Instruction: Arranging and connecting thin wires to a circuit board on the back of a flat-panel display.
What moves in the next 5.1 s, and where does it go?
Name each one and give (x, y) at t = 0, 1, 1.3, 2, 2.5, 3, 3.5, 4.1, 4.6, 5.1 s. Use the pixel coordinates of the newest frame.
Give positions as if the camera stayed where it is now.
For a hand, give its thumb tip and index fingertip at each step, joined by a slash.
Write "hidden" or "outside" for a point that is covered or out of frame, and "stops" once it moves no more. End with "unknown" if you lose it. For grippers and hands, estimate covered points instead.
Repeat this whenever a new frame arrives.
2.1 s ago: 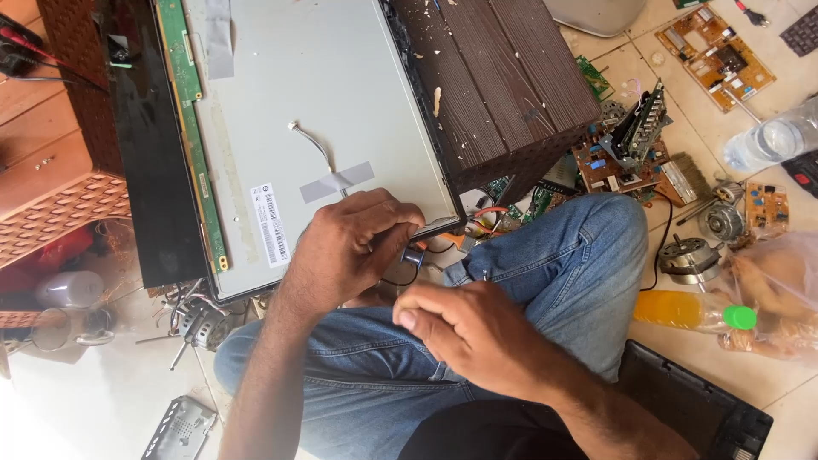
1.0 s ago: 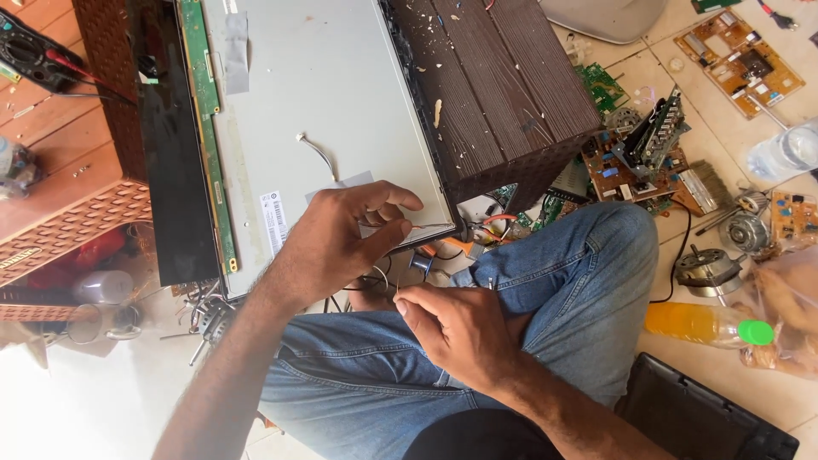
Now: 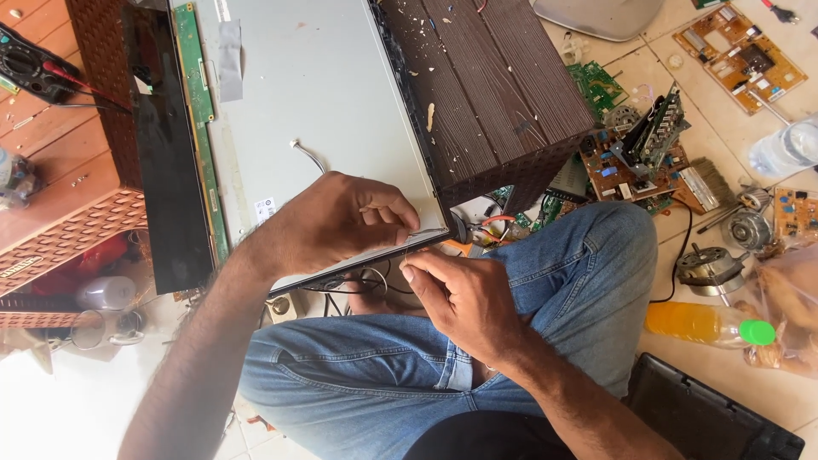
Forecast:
thin bare copper wire strand: (405, 252) (405, 282) (403, 283) (403, 285) (404, 287) (402, 291) (404, 268) (407, 209) (434, 258) hidden
left hand: (400, 237)/(417, 229) (398, 253)/(412, 244) (401, 255)/(415, 246) (411, 246)/(410, 253) (406, 257)/(415, 248) (408, 264)/(407, 245) (409, 260)/(400, 247) (406, 257)/(404, 251) (417, 254)/(414, 241) (284, 287)/(290, 265)
right hand: (413, 266)/(402, 273) (410, 306)/(405, 302) (410, 310)/(404, 306) (410, 311)/(403, 309) (410, 312)/(404, 312) (398, 321)/(396, 320) (409, 280)/(406, 282) (412, 179)/(411, 206) (430, 221)/(420, 227) (459, 283)/(455, 281)

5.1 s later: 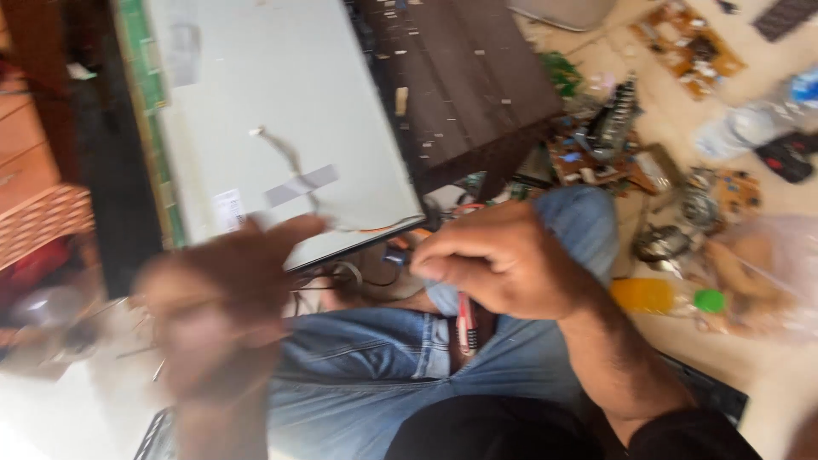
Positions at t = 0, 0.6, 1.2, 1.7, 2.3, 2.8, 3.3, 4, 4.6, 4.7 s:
thin bare copper wire strand: hidden hidden hidden hidden hidden (396, 324) (384, 331) (372, 275) (368, 267) (368, 267)
left hand: (238, 292)/(242, 268) (131, 391)/(134, 374) unknown
right hand: (425, 269)/(420, 267) (533, 214)/(524, 222) (653, 157)/(639, 165) (684, 149)/(681, 148) (535, 290)/(511, 229) (395, 327)/(368, 262) (395, 370)/(394, 378) (382, 296)/(384, 299) (378, 284)/(377, 280) (376, 283)/(376, 282)

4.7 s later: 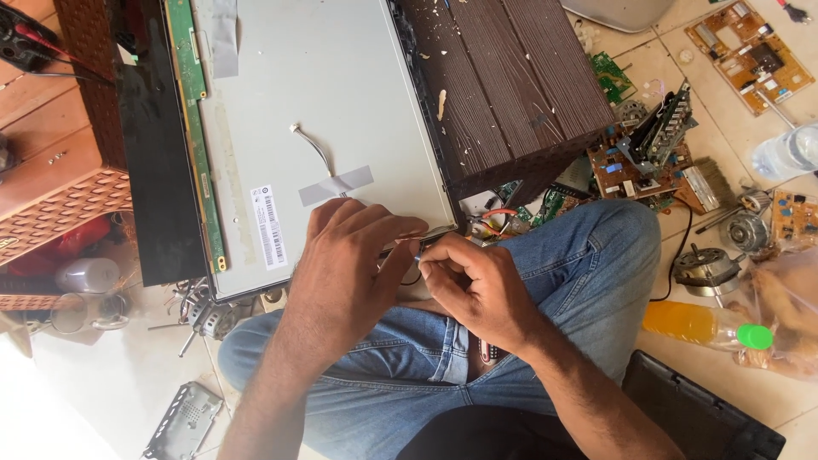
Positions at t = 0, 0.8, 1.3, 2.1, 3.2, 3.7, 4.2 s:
thin bare copper wire strand: (418, 257) (419, 261) (425, 235) (407, 212) (426, 228) (427, 229) (424, 242)
left hand: (413, 252)/(420, 232) (415, 244)/(416, 234) (407, 241)/(420, 232) (409, 234)/(417, 227) (425, 225)/(424, 217) stops
right hand: (423, 275)/(423, 273) (427, 280)/(427, 278) (438, 236)/(426, 235) (410, 207)/(404, 213) (411, 259)/(417, 237) (414, 233)/(421, 238) (438, 274)/(444, 281)

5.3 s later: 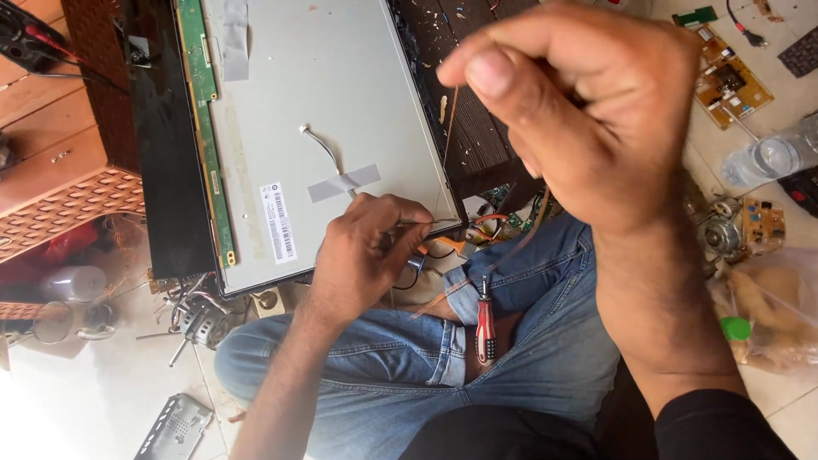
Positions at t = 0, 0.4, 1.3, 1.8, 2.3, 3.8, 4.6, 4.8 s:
thin bare copper wire strand: (451, 128) (420, 87) (403, 113) (396, 123) (414, 86) (541, 333) (363, 96) (345, 101)
left hand: (423, 233)/(425, 225) (425, 237)/(426, 227) (404, 240)/(401, 231) (423, 223)/(422, 215) (431, 224)/(435, 218) (427, 227)/(426, 222) (419, 222)/(416, 217) (420, 223)/(422, 212)
right hand: (477, 67)/(455, 79) (417, 13)/(405, 11) outside (420, 263)/(414, 239) (420, 242)/(418, 238) outside outside (346, 6)/(337, 23)

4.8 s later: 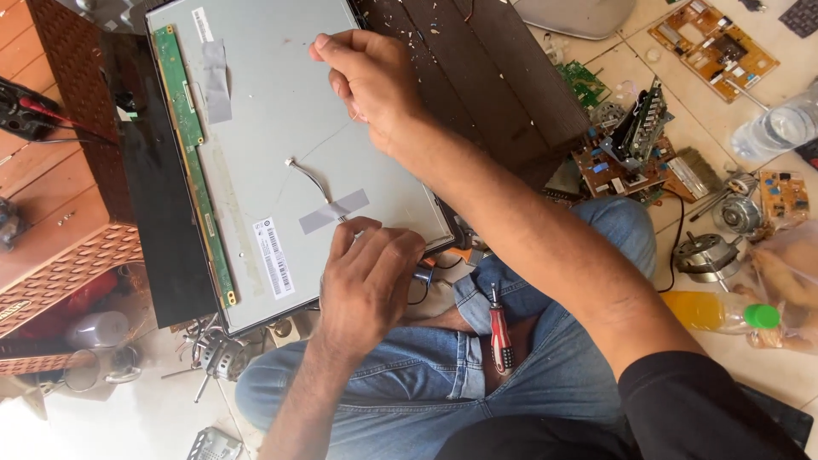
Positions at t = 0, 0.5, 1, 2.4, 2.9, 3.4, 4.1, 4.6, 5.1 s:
thin bare copper wire strand: (335, 134) (335, 211) (371, 167) hidden hidden (428, 186) (471, 282) (418, 307) (425, 98)
left hand: (420, 249)/(421, 239) (422, 254)/(424, 244) (435, 248)/(435, 249) (421, 247)/(420, 238) (427, 234)/(425, 235) (430, 252)/(429, 245) (428, 255)/(426, 243) (425, 245)/(424, 241) (418, 222)/(419, 212)
right hand: (323, 43)/(317, 60) (383, 69)/(424, 97) (421, 269)/(415, 253) unknown

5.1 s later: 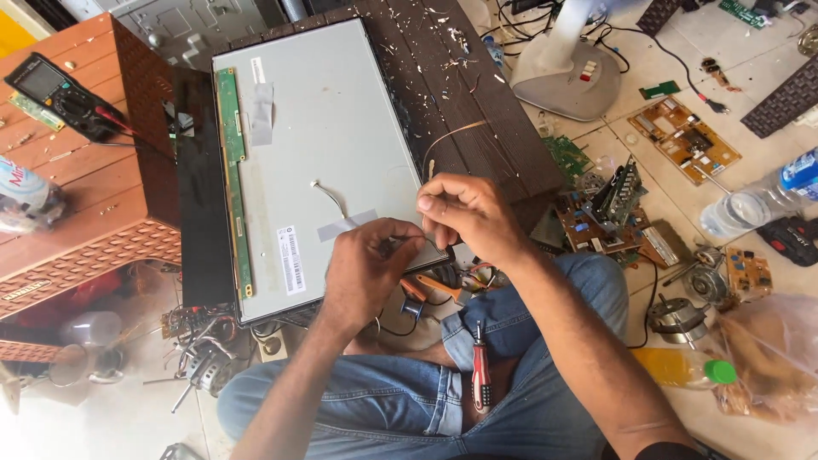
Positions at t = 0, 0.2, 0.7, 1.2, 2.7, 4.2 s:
thin bare copper wire strand: (432, 151) (428, 132) (434, 146) (419, 140) (435, 246) (427, 201)
left hand: (416, 249)/(418, 241) (416, 250)/(416, 241) (416, 251)/(415, 246) (423, 249)/(425, 246) (437, 237)/(430, 224) (423, 243)/(424, 232)
right hand: (424, 203)/(417, 214) (411, 188)/(409, 198) (422, 177)/(416, 188) (403, 183)/(405, 194) (425, 272)/(424, 260) (426, 121)/(429, 137)

